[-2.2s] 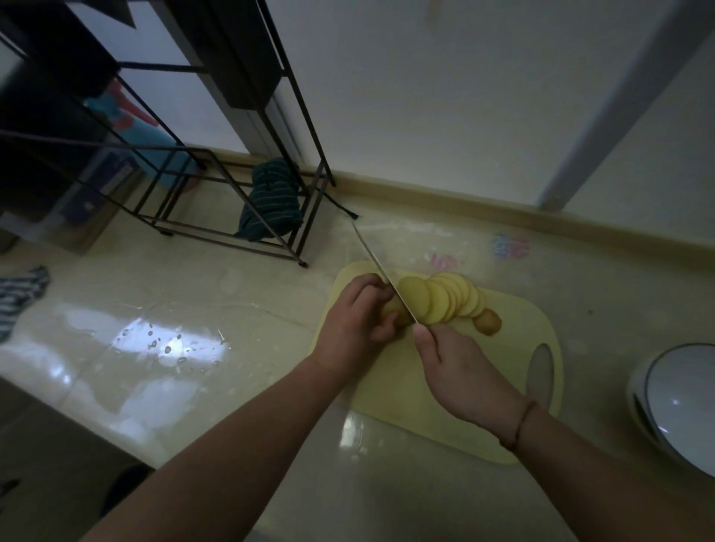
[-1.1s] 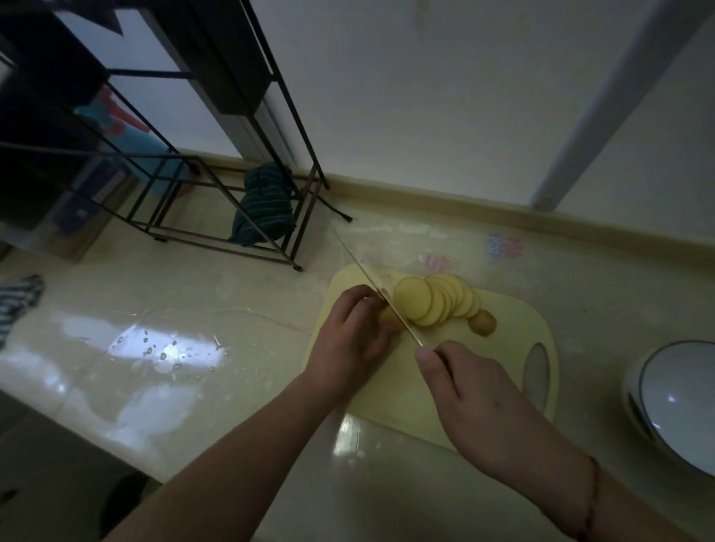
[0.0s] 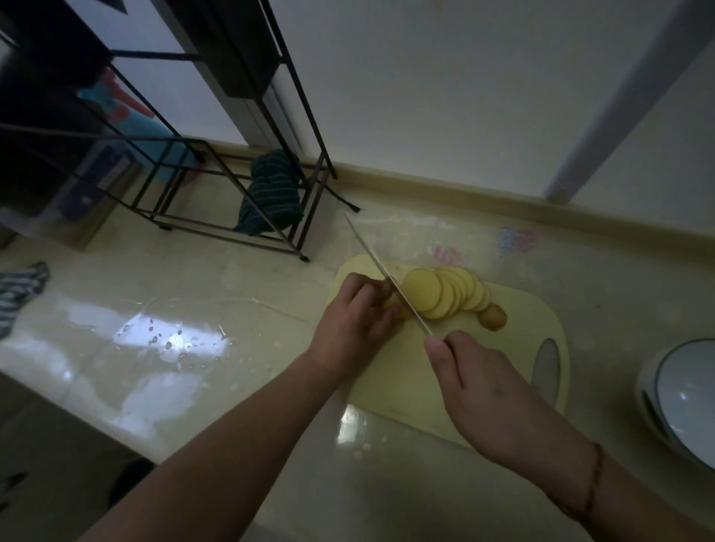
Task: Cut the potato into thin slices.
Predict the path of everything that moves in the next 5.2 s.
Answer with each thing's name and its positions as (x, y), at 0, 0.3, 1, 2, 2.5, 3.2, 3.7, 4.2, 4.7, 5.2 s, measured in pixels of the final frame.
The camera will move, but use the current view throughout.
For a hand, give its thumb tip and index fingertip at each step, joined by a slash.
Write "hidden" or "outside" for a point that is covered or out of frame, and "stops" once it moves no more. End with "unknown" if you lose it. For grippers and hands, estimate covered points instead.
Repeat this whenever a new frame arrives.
cleaver with dark red handle: (393, 282) (381, 269) (386, 267) (460, 255) (397, 281) (391, 282) (396, 293) (394, 282) (393, 289) (394, 288)
right hand: (428, 333)/(439, 371) (407, 308)/(416, 338) (414, 309)/(417, 338) (500, 280)/(486, 323) (437, 327)/(444, 368) (430, 332)/(441, 372) (413, 322)/(419, 352) (427, 325)/(432, 363) (420, 343)/(429, 380) (419, 340)/(428, 373)

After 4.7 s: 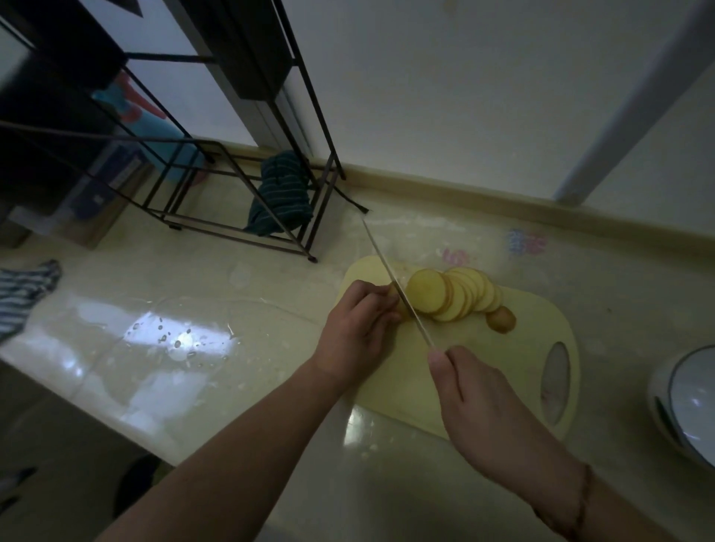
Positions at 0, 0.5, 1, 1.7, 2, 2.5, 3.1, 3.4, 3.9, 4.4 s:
cleaver with dark red handle: (402, 291) (403, 290) (410, 288) (421, 278) (415, 283) (412, 277) (411, 284) (404, 275) (401, 283) (407, 295)
right hand: (430, 345)/(438, 382) (428, 342)/(437, 375) (436, 334)/(441, 368) (459, 317)/(457, 359) (451, 326)/(451, 367) (449, 311)/(451, 353) (447, 325)/(455, 368) (436, 310)/(441, 352) (432, 326)/(440, 362) (438, 341)/(447, 377)

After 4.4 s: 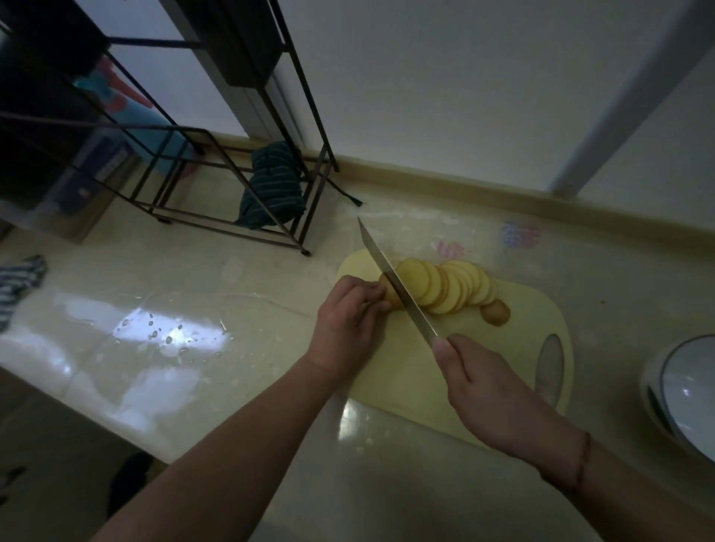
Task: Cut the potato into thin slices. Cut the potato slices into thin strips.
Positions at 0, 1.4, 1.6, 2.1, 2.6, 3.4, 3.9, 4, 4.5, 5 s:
cleaver with dark red handle: (402, 288) (447, 285) (487, 264) (568, 285) (582, 305) (581, 352) (555, 351) (549, 344) (508, 337) (509, 333)
potato: (390, 292) (409, 287) (411, 286) hidden hidden (374, 282) stops
small potato end piece with skin: (496, 312) (496, 312) (496, 312) (496, 312) (496, 312) hidden hidden hidden hidden (487, 337)
left hand: (376, 296)/(374, 288) (401, 294)/(401, 280) (407, 297)/(405, 278) (492, 320)/(485, 254) (459, 308)/(455, 270) (498, 320)/(508, 296) (502, 345)/(503, 323) (495, 346)/(501, 322) (475, 341)/(487, 331) (484, 341)/(487, 333)
right hand: (434, 334)/(443, 371) (492, 305)/(480, 349) (540, 296)/(517, 343) (619, 334)/(578, 389) (624, 364)/(567, 404) (615, 410)/(574, 441) (583, 393)/(547, 427) (577, 390)/(540, 420) (523, 392)/(501, 422) (525, 386)/(508, 419)

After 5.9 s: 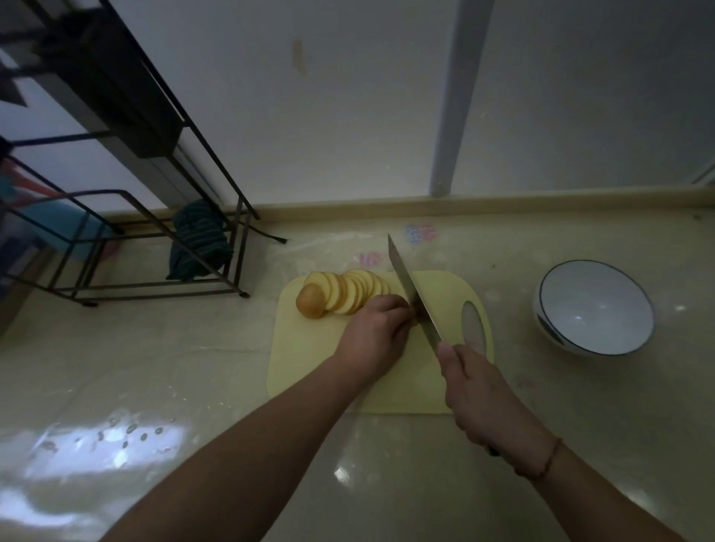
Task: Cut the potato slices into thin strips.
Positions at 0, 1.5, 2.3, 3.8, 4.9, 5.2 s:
cleaver with dark red handle: (418, 302) (430, 354) (446, 313) (428, 320) (427, 328) (426, 328)
left hand: (406, 323)/(413, 315) (407, 326)/(397, 331) (293, 277)/(298, 284) (407, 321)/(411, 317) (402, 324)/(408, 318) (400, 325)/(409, 316)
right hand: (439, 338)/(442, 375) (434, 397)/(461, 404) (463, 361)/(467, 393) (457, 369)/(465, 410) (454, 371)/(456, 412) (453, 372)/(459, 414)

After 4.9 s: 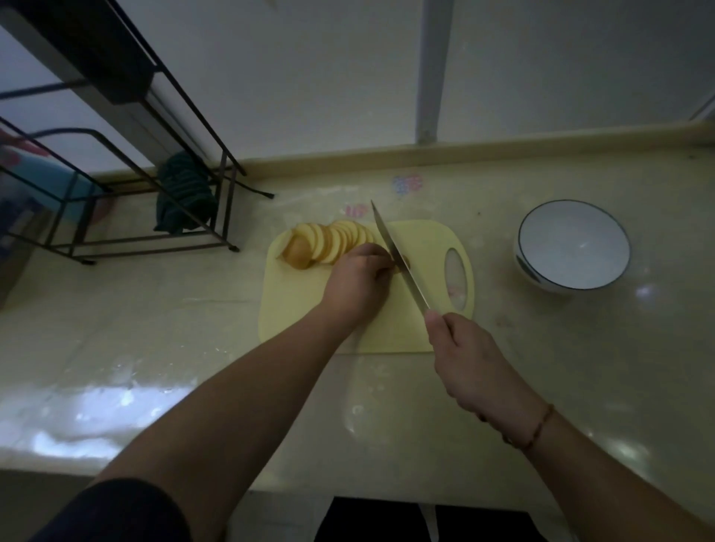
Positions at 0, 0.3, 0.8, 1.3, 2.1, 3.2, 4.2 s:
cleaver with dark red handle: (404, 266) (403, 267) (402, 262) (397, 251) stops
left hand: (386, 271)/(393, 265) (384, 271)/(393, 263) (386, 273)/(391, 265) (387, 272)/(391, 267) (381, 270)/(388, 264) (370, 264)/(380, 258) (346, 197)/(349, 188)
right hand: (429, 305)/(431, 344) (428, 307)/(433, 346) (426, 293)/(427, 331) (418, 281)/(423, 318) (415, 293)/(420, 329) (413, 299)/(421, 334) (420, 308)/(424, 332)

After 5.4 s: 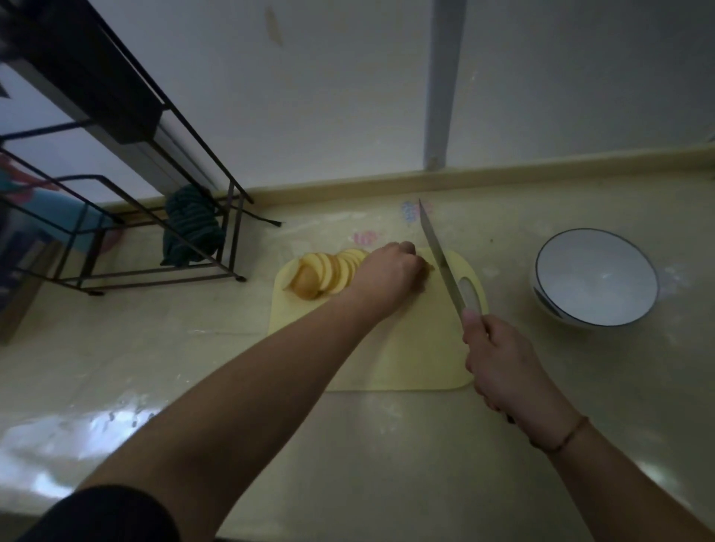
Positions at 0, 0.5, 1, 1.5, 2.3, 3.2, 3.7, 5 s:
cleaver with dark red handle: (446, 268) (430, 268) (432, 271) (427, 272) (433, 266) (428, 280) (432, 274) (415, 274)
left hand: (422, 275)/(418, 267) (408, 273)/(402, 273) (418, 280)/(414, 267) (418, 280)/(422, 280) (416, 283)/(418, 280) (413, 283)/(414, 284) stops
right hand: (465, 306)/(462, 343) (453, 311)/(453, 347) (455, 309)/(455, 344) (454, 309)/(456, 346) (460, 295)/(458, 332) (459, 326)/(460, 361) (462, 304)/(459, 342) (441, 317)/(444, 349)

